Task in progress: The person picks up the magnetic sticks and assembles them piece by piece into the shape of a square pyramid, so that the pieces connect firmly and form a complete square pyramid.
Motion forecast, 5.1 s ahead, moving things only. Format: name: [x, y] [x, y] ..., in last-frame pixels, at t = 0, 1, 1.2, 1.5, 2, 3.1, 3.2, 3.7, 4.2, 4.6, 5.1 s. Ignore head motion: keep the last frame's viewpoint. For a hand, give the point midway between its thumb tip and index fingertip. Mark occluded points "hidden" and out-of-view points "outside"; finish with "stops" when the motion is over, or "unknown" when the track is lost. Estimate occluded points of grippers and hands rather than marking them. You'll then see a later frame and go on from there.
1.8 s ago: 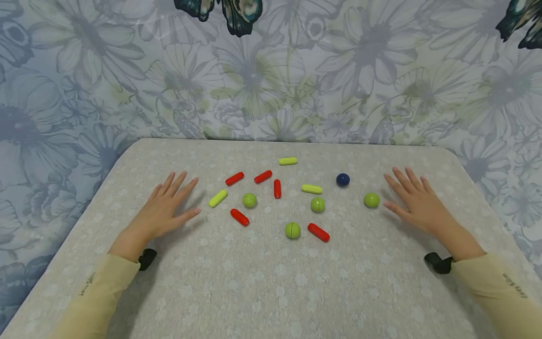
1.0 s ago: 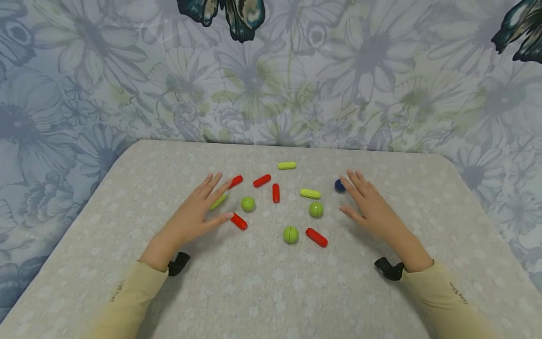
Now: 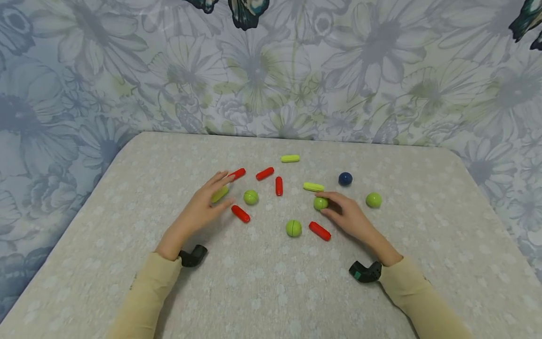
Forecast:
yellow-green magnetic stick: [220, 194] [219, 193] [217, 192] [216, 193] [215, 189] [264, 231] [266, 233] [274, 243] stops
green magnetic ball: [320, 203] [321, 202] [321, 202] [321, 203] [321, 205] [321, 204] [321, 204] [321, 204] [323, 202] [328, 198] [309, 241]
left hand: [228, 188] [207, 193] [206, 194] [205, 196] [205, 191] [251, 231] [254, 234] [263, 242] stops
right hand: [312, 203] [312, 202] [313, 203] [313, 204] [313, 204] [313, 205] [313, 205] [313, 204] [315, 203] [319, 198] [299, 239]

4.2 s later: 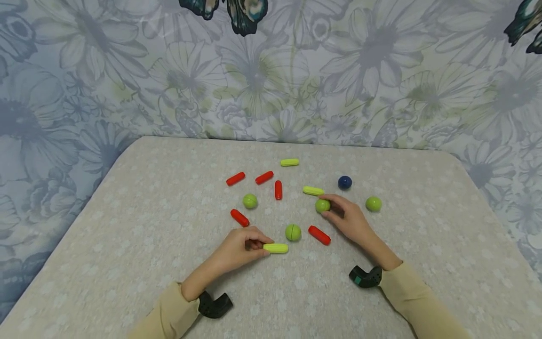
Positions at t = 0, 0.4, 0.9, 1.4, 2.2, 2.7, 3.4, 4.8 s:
green magnetic ball: [323, 205] [327, 201] [309, 244] [305, 252] [299, 250] stops
green magnetic ball with dark seam: [293, 233] [293, 233] [293, 233] [293, 233] [293, 233] [293, 233] [293, 232] [258, 249]
left hand: [264, 249] [264, 250] [264, 249] [264, 250] [267, 250] [266, 251] [286, 228] [255, 249]
right hand: [315, 206] [319, 201] [298, 242] [293, 252] stops

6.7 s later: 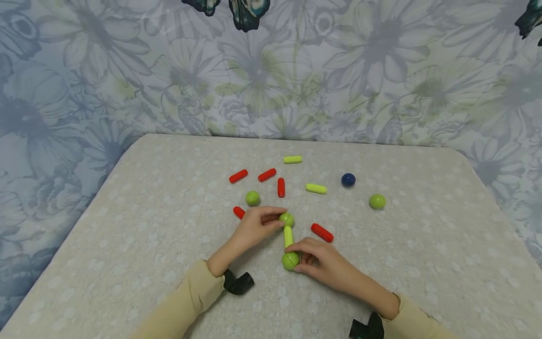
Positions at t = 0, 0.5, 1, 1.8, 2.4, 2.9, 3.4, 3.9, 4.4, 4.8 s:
red magnetic stick: [240, 213] [240, 213] [242, 215] [243, 219] [269, 217] stops
green magnetic ball: [252, 199] [252, 199] [252, 199] [252, 199] [252, 199] [252, 199] [252, 199] [253, 197] [241, 208] [249, 219]
left hand: [278, 218] [278, 217] [265, 209] [236, 221] [261, 218] [260, 218] [260, 218] [251, 195] [240, 210] [245, 218]
right hand: [283, 261] [281, 260] [281, 259] [281, 259] [282, 259] [287, 236] [273, 215] stops

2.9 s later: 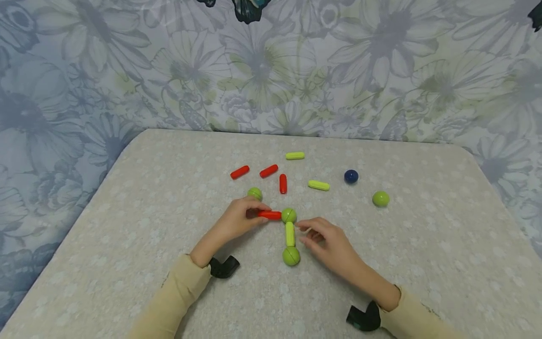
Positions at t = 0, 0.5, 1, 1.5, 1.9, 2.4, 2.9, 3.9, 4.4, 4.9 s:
yellow-green magnetic stick: [290, 234] [290, 234] [290, 234] [290, 234] [290, 234] [288, 235] [285, 233] [271, 249] stops
green magnetic ball: [291, 256] [291, 256] [291, 256] [291, 256] [291, 256] [287, 255] [282, 253] [249, 252] stops
green magnetic ball with dark seam: [289, 216] [288, 216] [288, 216] [288, 216] [288, 216] [288, 216] [287, 215] [291, 246] stops
red magnetic stick: [270, 216] [270, 216] [269, 216] [269, 216] [269, 216] [270, 214] [269, 211] [288, 227] stops
green magnetic ball: [255, 194] [255, 194] [255, 195] [243, 205] [251, 216] [251, 211] [251, 208] [285, 209] [289, 210] [289, 211]
left hand: [262, 215] [261, 216] [253, 192] [241, 207] [246, 215] [244, 205] [279, 245] [252, 252] [254, 248] [273, 182]
right hand: [289, 234] [275, 213] [275, 214] [275, 214] [276, 214] [278, 213] [277, 213] [280, 207] stops

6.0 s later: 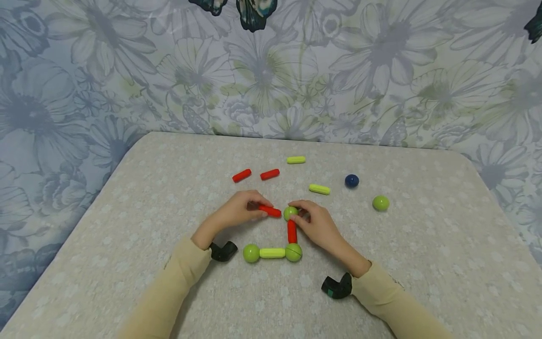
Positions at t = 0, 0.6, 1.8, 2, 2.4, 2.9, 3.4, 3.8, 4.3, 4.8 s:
green magnetic ball: [381, 203] [381, 203] [381, 203] [381, 203] [381, 203] [381, 203] [381, 203] [381, 203] [376, 201] [298, 189]
left hand: [263, 211] [265, 212] [251, 225] [254, 238] [254, 254] [273, 250] [290, 251] stops
right hand: [283, 212] [283, 211] [284, 211] [284, 211] [284, 211] [285, 210] [285, 210] [312, 193] [363, 199] [289, 189]

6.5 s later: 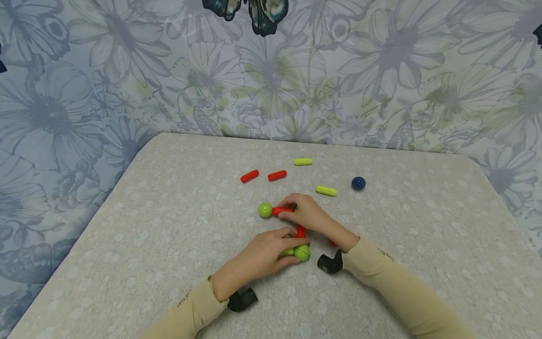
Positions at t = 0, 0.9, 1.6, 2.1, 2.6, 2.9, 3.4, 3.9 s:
green magnetic ball: hidden [254, 235] [255, 236] [261, 246] stops
green magnetic ball with dark seam: [302, 252] [295, 253] [291, 259] [300, 257] stops
red magnetic stick: [250, 176] [250, 176] [250, 176] [250, 176] [251, 173] [247, 174] [258, 221] [265, 231]
left hand: [298, 252] [291, 253] [284, 259] [264, 193] [252, 170] [243, 177] [255, 217] [261, 228]
right hand: [271, 213] [277, 206] [284, 212] [282, 212] [283, 212] [282, 212] stops

